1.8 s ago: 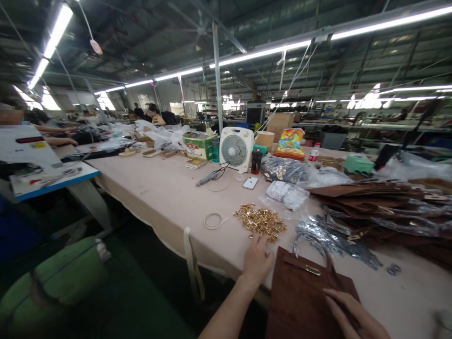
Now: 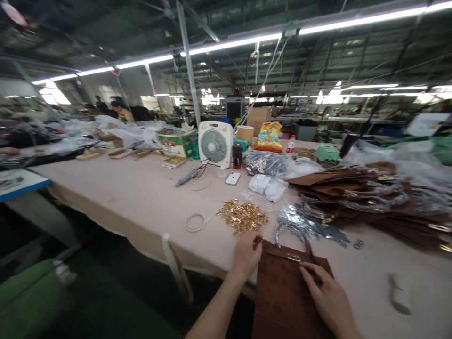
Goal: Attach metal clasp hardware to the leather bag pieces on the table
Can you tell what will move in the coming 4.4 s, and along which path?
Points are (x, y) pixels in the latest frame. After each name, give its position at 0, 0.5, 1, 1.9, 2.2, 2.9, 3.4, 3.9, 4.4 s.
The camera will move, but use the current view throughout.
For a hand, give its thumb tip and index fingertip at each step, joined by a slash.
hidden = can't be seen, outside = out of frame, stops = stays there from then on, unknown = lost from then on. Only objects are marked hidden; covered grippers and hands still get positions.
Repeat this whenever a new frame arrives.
brown leather bag: (291, 297) (291, 284) (292, 272) (294, 281) (294, 281) (294, 281) (294, 281) (291, 282) (294, 289)
thin roll of tape: (195, 222) (195, 222) (203, 224) (213, 244) (214, 242) (218, 241) (209, 232) (201, 223) (193, 214)
left hand: (259, 244)/(264, 241) (253, 250)/(253, 238) (202, 236)/(206, 226) (215, 255)/(219, 241) (217, 249)/(224, 242) (223, 244)/(226, 246) (216, 231)/(220, 233) (203, 213)/(207, 204) (262, 242)/(257, 234)

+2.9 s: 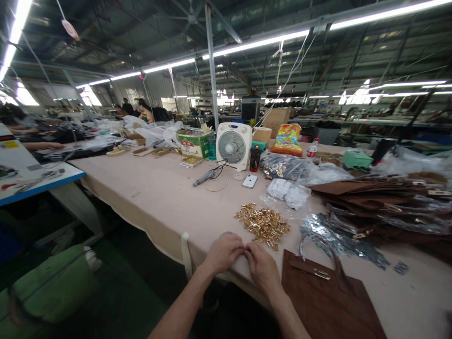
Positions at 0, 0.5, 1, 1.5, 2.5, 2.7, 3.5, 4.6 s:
brown leather bag: (327, 301) (327, 301) (322, 302) (327, 312) (334, 324) (335, 324) (334, 323) (331, 318)
thin roll of tape: (237, 246) (227, 234) (219, 224) (211, 215) stops
left hand: (243, 250)/(246, 252) (235, 235)/(239, 237) (222, 215)/(226, 206) (285, 252)/(279, 243) (333, 278)/(341, 277) (334, 279)/(342, 280) (329, 272)/(335, 271) (327, 272)/(330, 258)
right hand: (248, 251)/(244, 253) (258, 253)/(253, 255) (332, 265)/(332, 263) (329, 265)/(328, 262) (342, 268)/(336, 261) (342, 269)/(336, 261) (345, 269)/(335, 261) (335, 268)/(326, 262)

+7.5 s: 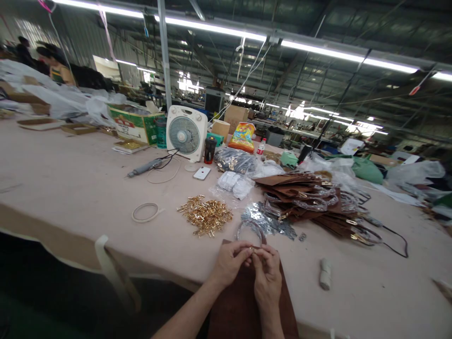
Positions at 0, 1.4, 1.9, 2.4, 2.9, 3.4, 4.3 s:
brown leather bag: (248, 294) (251, 298) (251, 300) (251, 306) (251, 307) (248, 300) (249, 298)
left hand: (253, 250)/(253, 247) (256, 259)/(262, 252) (256, 257)/(263, 251) (248, 253)/(249, 240) (250, 273)/(241, 266) (228, 236)/(228, 235) (237, 242)/(249, 245)

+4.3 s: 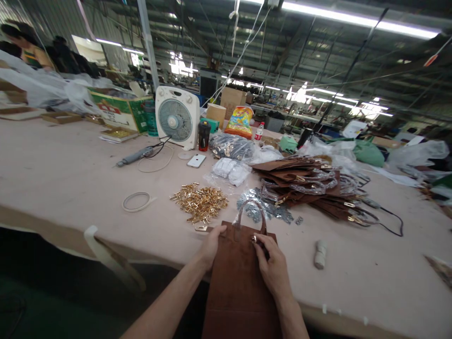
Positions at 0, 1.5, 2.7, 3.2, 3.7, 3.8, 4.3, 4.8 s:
brown leather bag: (242, 281) (244, 279) (246, 261) (246, 271) (251, 257) (252, 256) (251, 270) (238, 266)
gold metal clasp piece: hidden hidden hidden hidden hidden hidden (208, 202) (232, 227)
left hand: (229, 228)/(242, 230) (230, 229)/(239, 230) (225, 231)/(230, 240) (229, 240)/(228, 241) (232, 246)/(235, 245) (232, 245)/(235, 243) (228, 238)/(230, 243) (212, 221)/(218, 219)
right hand: (258, 245)/(253, 237) (256, 248)/(248, 235) (253, 263)/(247, 246) (247, 235)/(247, 227) (188, 220)/(187, 226) (189, 220)/(188, 226) (207, 203)/(208, 200) (236, 228)/(238, 223)

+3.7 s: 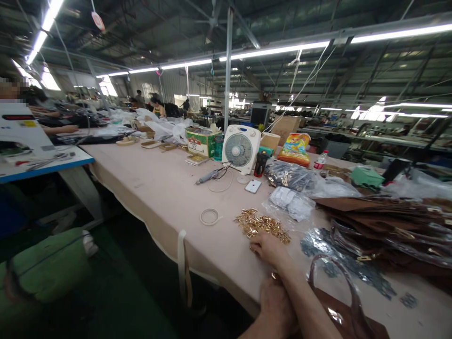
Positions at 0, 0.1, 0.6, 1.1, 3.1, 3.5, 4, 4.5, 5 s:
brown leather bag: (335, 322) (337, 322) outside (322, 326) (318, 317) (324, 311) outside outside (325, 337)
gold metal clasp piece: hidden hidden (281, 235) (308, 272) hidden hidden hidden hidden (295, 279)
gold metal clasp piece: hidden hidden hidden hidden hidden hidden hidden (268, 227) (374, 308)
left hand: (307, 295)/(308, 295) (307, 293)/(308, 292) (302, 283)/(302, 290) (285, 257)/(289, 256) (287, 263)/(290, 257) (292, 270)/(294, 262) (296, 279)/(293, 274) unknown
right hand: (255, 246)/(254, 253) (255, 246)/(254, 253) (282, 236)/(281, 233) (315, 274)/(315, 270) (289, 244)/(286, 242) (260, 252)/(254, 252) (259, 249)/(259, 248) (272, 231)/(269, 230) (388, 302)/(374, 297)

